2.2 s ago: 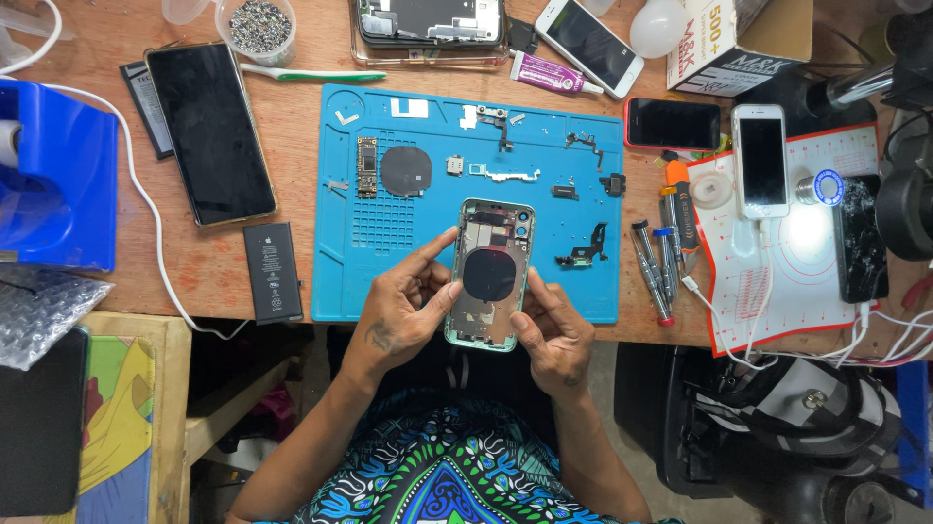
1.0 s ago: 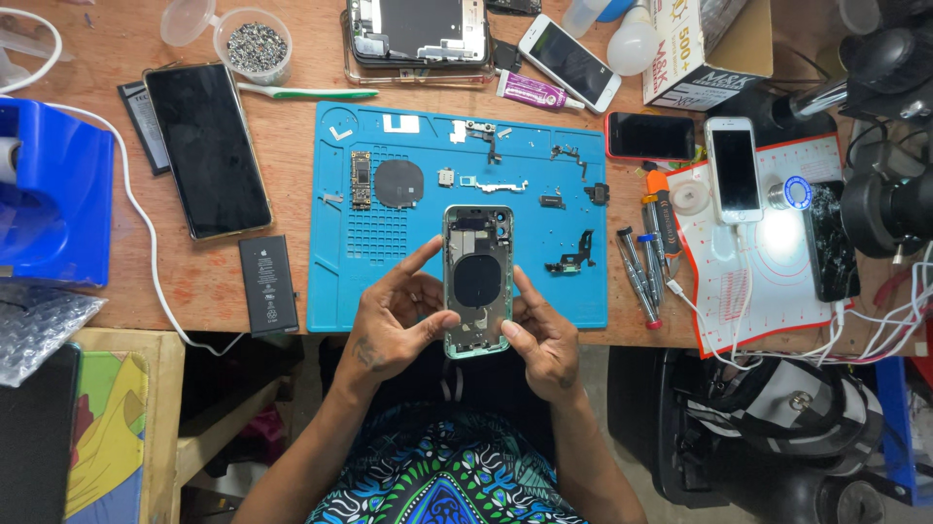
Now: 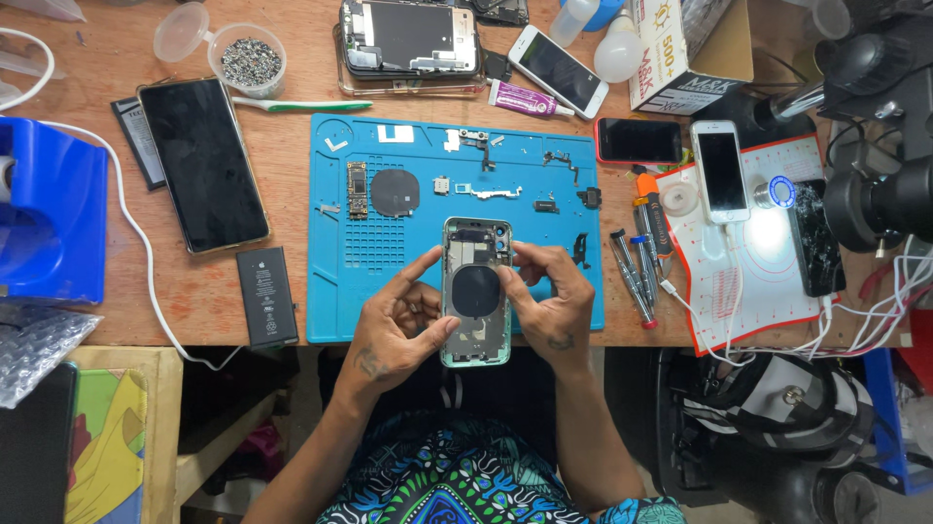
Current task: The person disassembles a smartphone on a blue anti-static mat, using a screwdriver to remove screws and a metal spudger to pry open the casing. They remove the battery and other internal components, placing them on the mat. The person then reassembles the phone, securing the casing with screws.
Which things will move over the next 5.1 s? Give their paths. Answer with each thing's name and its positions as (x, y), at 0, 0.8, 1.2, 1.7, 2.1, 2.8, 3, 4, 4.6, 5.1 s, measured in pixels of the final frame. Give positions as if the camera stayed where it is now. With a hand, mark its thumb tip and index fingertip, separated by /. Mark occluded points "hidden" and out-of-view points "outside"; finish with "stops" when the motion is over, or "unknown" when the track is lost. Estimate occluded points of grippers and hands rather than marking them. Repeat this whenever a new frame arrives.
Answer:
right hand: (503, 271)/(515, 245) (493, 264)/(501, 250) (494, 262)/(502, 256) (493, 264)/(499, 254) (489, 258)/(501, 254) (493, 242)/(498, 232) (488, 239)/(491, 227) (489, 231)/(495, 221) (493, 269)/(505, 241) (487, 264)/(495, 250)

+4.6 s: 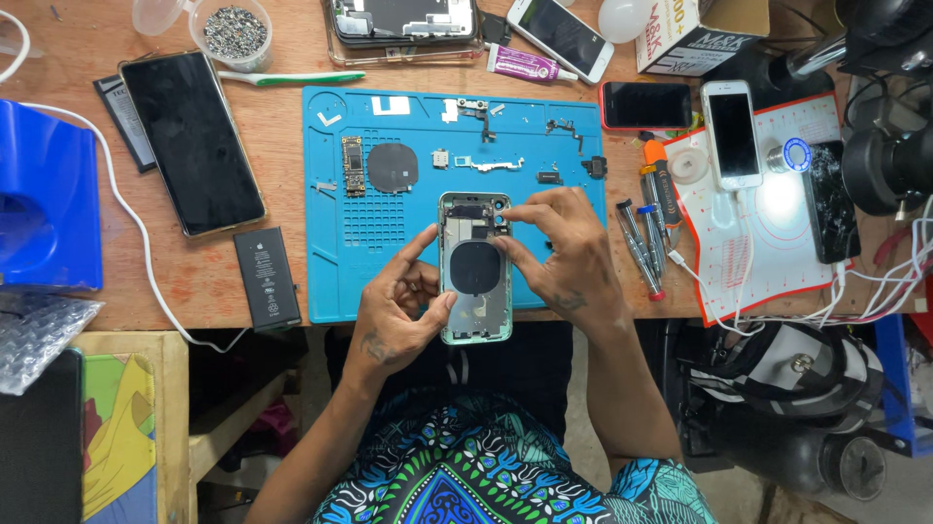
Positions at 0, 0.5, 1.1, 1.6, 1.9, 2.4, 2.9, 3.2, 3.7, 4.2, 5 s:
mint green phone housing: (475, 268) (472, 266) (472, 268) (472, 269) (472, 269) (474, 268) (472, 267) (472, 266) (473, 268) (474, 298) (457, 290)
small black and gold flex cable: hidden (477, 229) (478, 231) (479, 233) (479, 232) (481, 233) (477, 233) (476, 233) (481, 237) (471, 261) (447, 255)
left hand: (453, 298)/(433, 229) (453, 297)/(428, 228) (453, 299)/(431, 228) (453, 299)/(430, 229) (452, 298)/(431, 228) (453, 298)/(431, 228) (455, 299)/(431, 227) (455, 297)/(430, 226) (453, 297)/(433, 228) (461, 326)/(436, 265) (441, 338)/(423, 301)
right hand: (495, 244)/(507, 215) (489, 238)/(497, 224) (494, 240)/(499, 225) (496, 240)/(499, 229) (497, 239)/(501, 229) (499, 240)/(506, 226) (496, 234)/(495, 229) (490, 237)/(496, 231) (489, 238)/(512, 224) (480, 271)/(510, 245) (458, 261)/(478, 241)

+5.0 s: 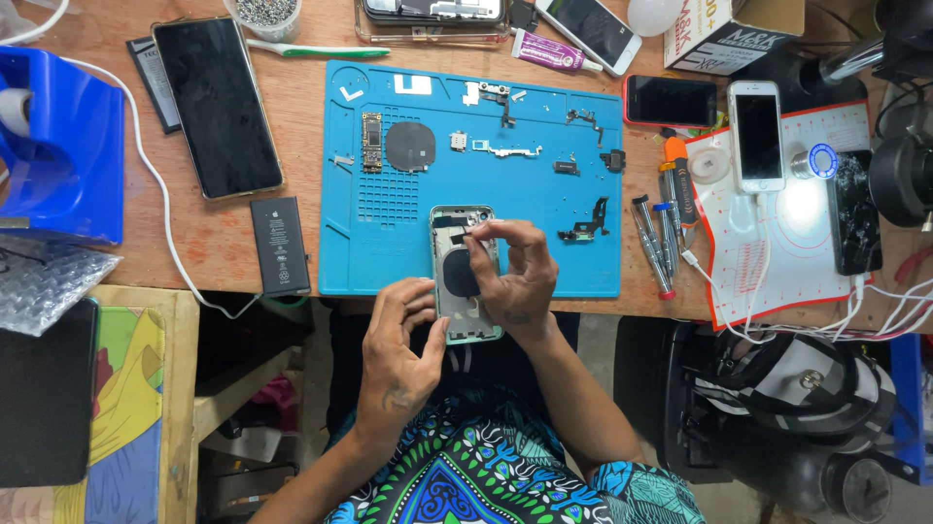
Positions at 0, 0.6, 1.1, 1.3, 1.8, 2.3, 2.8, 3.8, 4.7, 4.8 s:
small black and gold flex cable: (459, 239) (438, 237) (410, 216) (407, 215) (405, 221) (413, 218) (412, 219) (398, 226) (407, 220) (423, 216)
left hand: (447, 320)/(432, 282) (441, 314)/(425, 273) (413, 227)/(399, 201) (402, 228)/(394, 202) (416, 223)/(407, 208) (420, 220)/(423, 207) (416, 218)/(422, 205) (417, 218)/(413, 205) (426, 223)/(420, 199) (436, 229)/(432, 206)
right hand: (470, 246)/(491, 226) (426, 241)/(439, 220) (444, 233)/(445, 201) (481, 228)/(485, 202) (514, 246)/(517, 229) (513, 248)/(516, 233) unknown

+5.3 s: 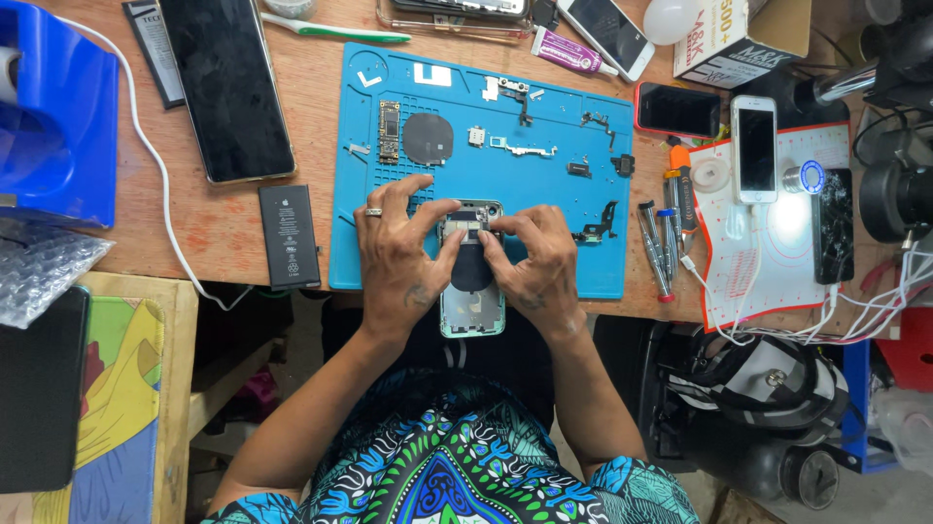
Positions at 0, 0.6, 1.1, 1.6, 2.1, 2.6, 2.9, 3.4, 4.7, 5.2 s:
mint green phone housing: (471, 268) (471, 268) (471, 268) (472, 269) (473, 267) (490, 275) (497, 274) (480, 272) (485, 279) (488, 282)
small black and gold flex cable: (465, 224) (467, 226) (444, 219) (445, 219) (446, 219) (447, 219) (455, 217) (426, 227) stops
left hand: (464, 237)/(455, 211) (462, 236)/(453, 210) (462, 236)/(452, 202) (476, 235)/(469, 203) (472, 219)/(448, 195) (471, 213)/(465, 205) (479, 211)/(472, 203) (450, 216)/(452, 204) (459, 219)/(465, 209) (458, 220)/(465, 206)
right hand: (485, 236)/(495, 224) (488, 230)/(495, 226) (536, 229)/(538, 228) (503, 248)/(511, 241) (498, 249)/(508, 257) (501, 250)/(507, 255) (500, 250)/(507, 252) (502, 260)/(518, 231) (510, 257)/(519, 234) (514, 251)/(519, 235)

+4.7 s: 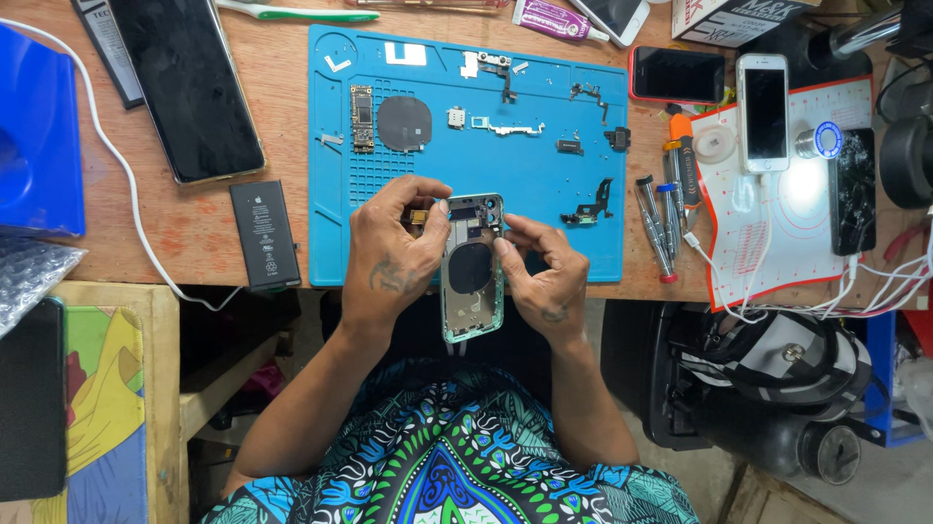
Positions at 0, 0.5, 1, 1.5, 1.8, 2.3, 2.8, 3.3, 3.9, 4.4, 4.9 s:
mint green phone housing: (471, 268) (475, 270) (479, 273) (478, 274) (478, 274) (487, 274) (473, 268) (471, 258) (466, 256) (464, 251) (427, 240)
left hand: (442, 206)/(449, 194) (441, 206)/(450, 191) (440, 204)/(450, 195) (443, 206)/(454, 199) (444, 206)/(454, 199) (453, 211)/(461, 203) (442, 205)/(452, 194) (441, 198)/(425, 182) (425, 231)/(418, 200) (447, 253)/(430, 195) (400, 230)/(396, 194)
right hand: (502, 242)/(511, 216) (506, 235)/(511, 218) (508, 235)/(512, 219) (507, 233)/(508, 227) (507, 233)/(511, 225) (507, 233)/(509, 229) (505, 235)/(512, 224) (491, 239)/(510, 220) (492, 237)/(509, 221) (498, 242)/(511, 225) (490, 247)/(494, 236)

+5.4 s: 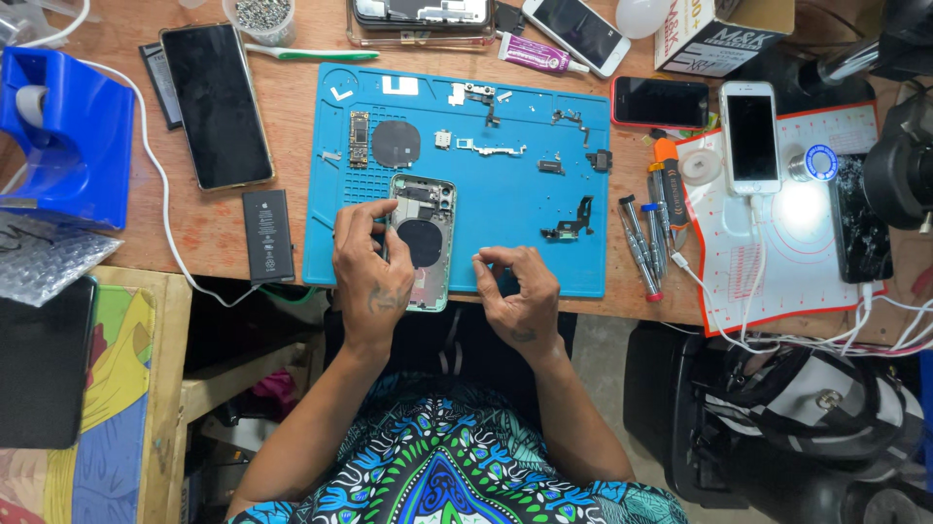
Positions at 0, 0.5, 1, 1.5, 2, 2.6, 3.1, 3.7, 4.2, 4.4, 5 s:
mint green phone housing: (420, 243) (424, 236) (453, 241) (493, 237) stops
left hand: (392, 234)/(393, 205) (394, 227)/(394, 197) (428, 230)/(425, 196) (469, 228)/(471, 190) (473, 236)/(476, 198) (458, 251)/(456, 222) (385, 252)/(393, 255) stops
right hand: (478, 262)/(484, 255) (475, 261)/(482, 255) (501, 261)/(510, 258) (525, 282)/(533, 273) (514, 276)/(522, 267) (518, 275)/(524, 267) (523, 277)/(530, 277) (595, 256)/(610, 239) (652, 138)/(664, 61) (653, 139)/(658, 61) (657, 135)/(653, 62)

